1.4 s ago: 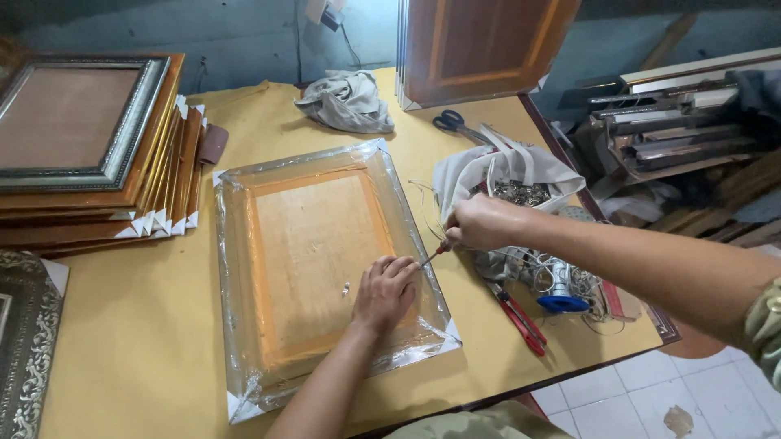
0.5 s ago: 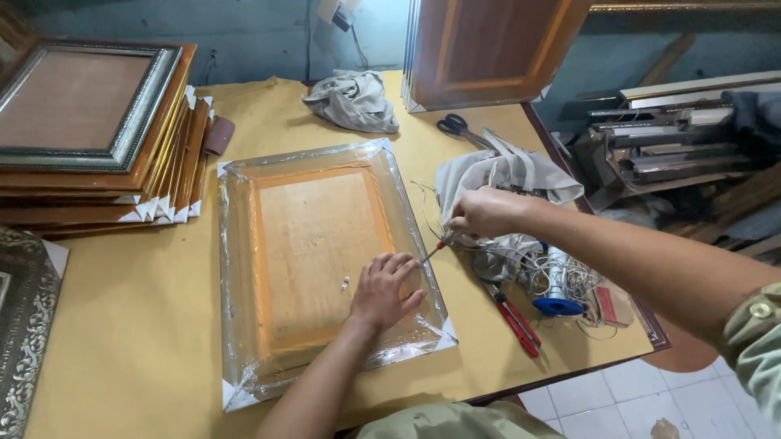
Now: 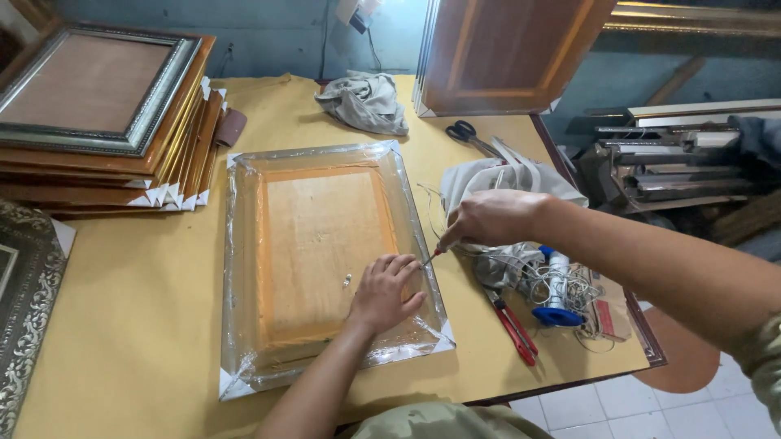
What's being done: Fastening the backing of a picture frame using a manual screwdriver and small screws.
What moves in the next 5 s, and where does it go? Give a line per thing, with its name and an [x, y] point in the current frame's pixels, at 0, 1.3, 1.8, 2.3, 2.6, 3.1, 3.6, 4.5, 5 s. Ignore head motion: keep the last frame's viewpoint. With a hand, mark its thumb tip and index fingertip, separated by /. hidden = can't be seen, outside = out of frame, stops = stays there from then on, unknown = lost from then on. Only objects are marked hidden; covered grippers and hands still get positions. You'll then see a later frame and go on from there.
right hand: [462, 240]/[442, 254] [448, 227]/[466, 238] [462, 236]/[444, 248] [448, 229]/[461, 237] [461, 234]/[445, 246] [452, 228]/[446, 224] [464, 237]/[448, 241] [441, 229]/[439, 235] [467, 239]/[436, 240]

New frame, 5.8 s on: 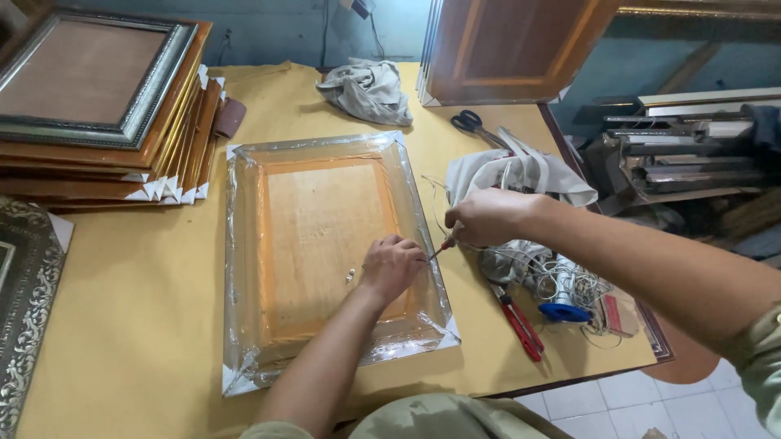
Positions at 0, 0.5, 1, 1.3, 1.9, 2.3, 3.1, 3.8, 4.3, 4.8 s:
right hand: [457, 235]/[453, 233] [461, 233]/[450, 235] [476, 242]/[454, 247] [459, 239]/[452, 248] [473, 245]/[456, 253] [455, 230]/[454, 231] [459, 236]/[457, 244] [462, 231]/[453, 233] [480, 240]/[458, 245] [458, 235]/[449, 242]

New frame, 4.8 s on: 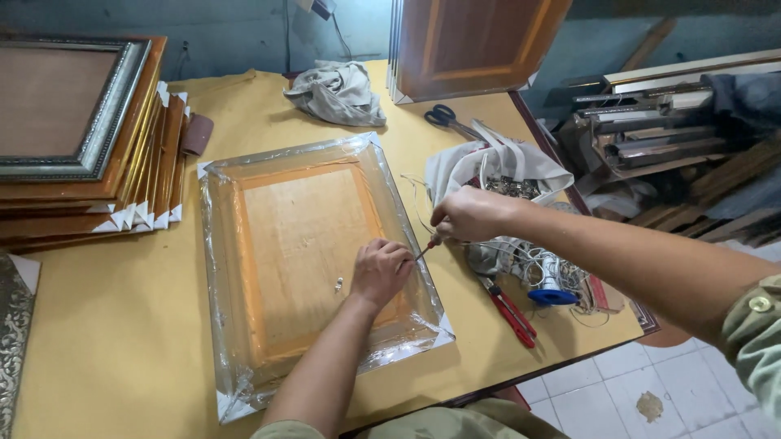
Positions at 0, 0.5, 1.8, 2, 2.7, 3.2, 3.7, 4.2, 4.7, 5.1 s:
right hand: [440, 232]/[433, 239] [451, 239]/[438, 249] [442, 236]/[443, 245] [459, 236]/[435, 236] [439, 243]/[446, 251] [448, 244]/[436, 255] [451, 245]/[427, 221] [443, 234]/[419, 221] [456, 234]/[442, 247] [439, 227]/[432, 227]

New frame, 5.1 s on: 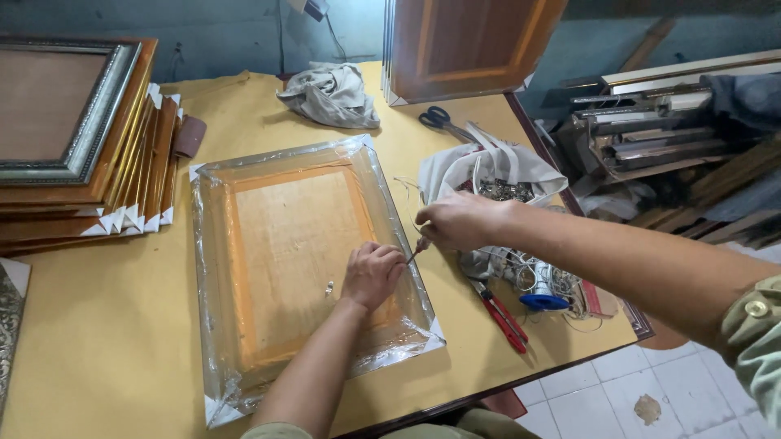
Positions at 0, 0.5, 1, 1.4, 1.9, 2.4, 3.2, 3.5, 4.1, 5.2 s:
screwdriver with red and dark handle: [422, 244] [423, 251] [430, 247] [420, 252] [428, 249] [422, 247] [418, 245] [422, 246] [420, 252] [446, 248]
left hand: [404, 265]/[400, 265] [404, 267]/[400, 265] [404, 266]/[401, 265] [404, 266]/[400, 266] [405, 265]/[402, 265] [405, 265]/[400, 265] [404, 265]/[400, 264] [406, 266]/[401, 264] [406, 267]/[401, 267] [385, 255]/[382, 241]
right hand: [427, 230]/[421, 230] [444, 243]/[430, 252] [434, 231]/[435, 227] [442, 245]/[425, 254] [423, 245]/[432, 223] [423, 235]/[419, 232] [421, 236]/[401, 239] [420, 231]/[427, 228] [429, 245]/[410, 246] [479, 269]/[460, 259]

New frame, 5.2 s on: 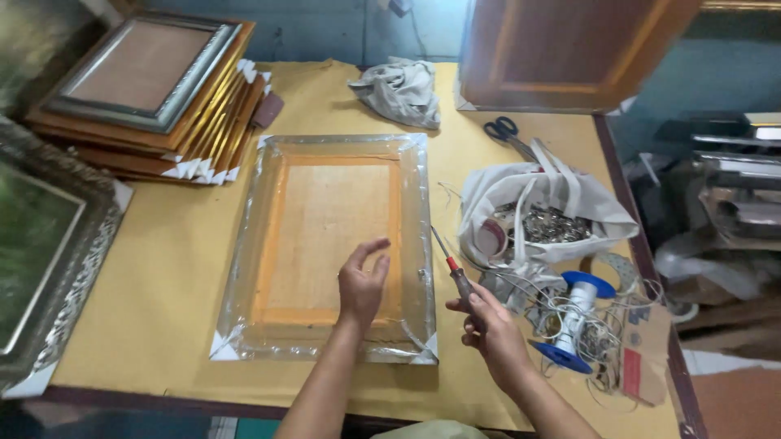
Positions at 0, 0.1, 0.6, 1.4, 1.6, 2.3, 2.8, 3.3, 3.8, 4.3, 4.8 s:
screwdriver with red and dark handle: [454, 267] [429, 269] [380, 270] stops
small metal fastener: hidden [364, 284] [364, 284] [356, 294] [354, 296] [353, 298] [356, 291] [341, 280] stops
left hand: [385, 257]/[388, 242] [337, 248]/[333, 237] [306, 293]/[308, 293] [331, 282]/[333, 279] [322, 276]/[325, 274] [323, 281]/[325, 269] [326, 278]/[326, 267] [329, 281]/[331, 273] stops
right hand: [473, 297]/[462, 282] [446, 301]/[438, 277] [398, 305]/[379, 280] [343, 293]/[345, 292] [345, 291]/[351, 289] [350, 299]/[352, 297] [349, 295]/[350, 291] [340, 286]/[332, 280] [342, 280]/[338, 276] stops

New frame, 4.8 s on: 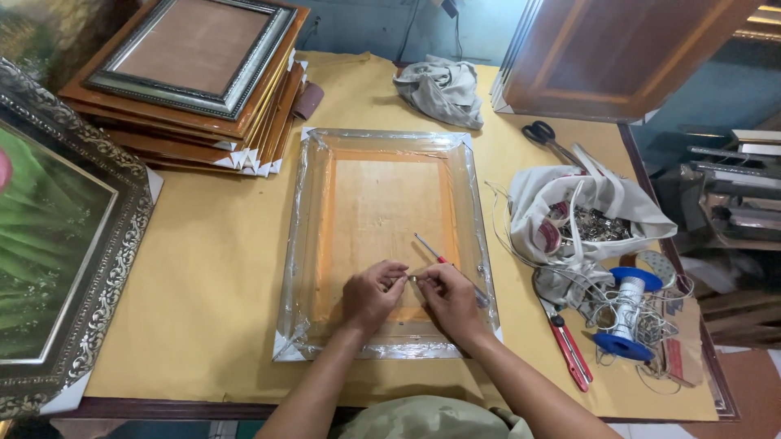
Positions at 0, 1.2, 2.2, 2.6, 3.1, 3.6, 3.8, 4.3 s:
right hand: [420, 281]/[419, 277] [421, 278]/[416, 261] [427, 270]/[420, 262] [422, 276]/[416, 265] [417, 277]/[415, 272] stops

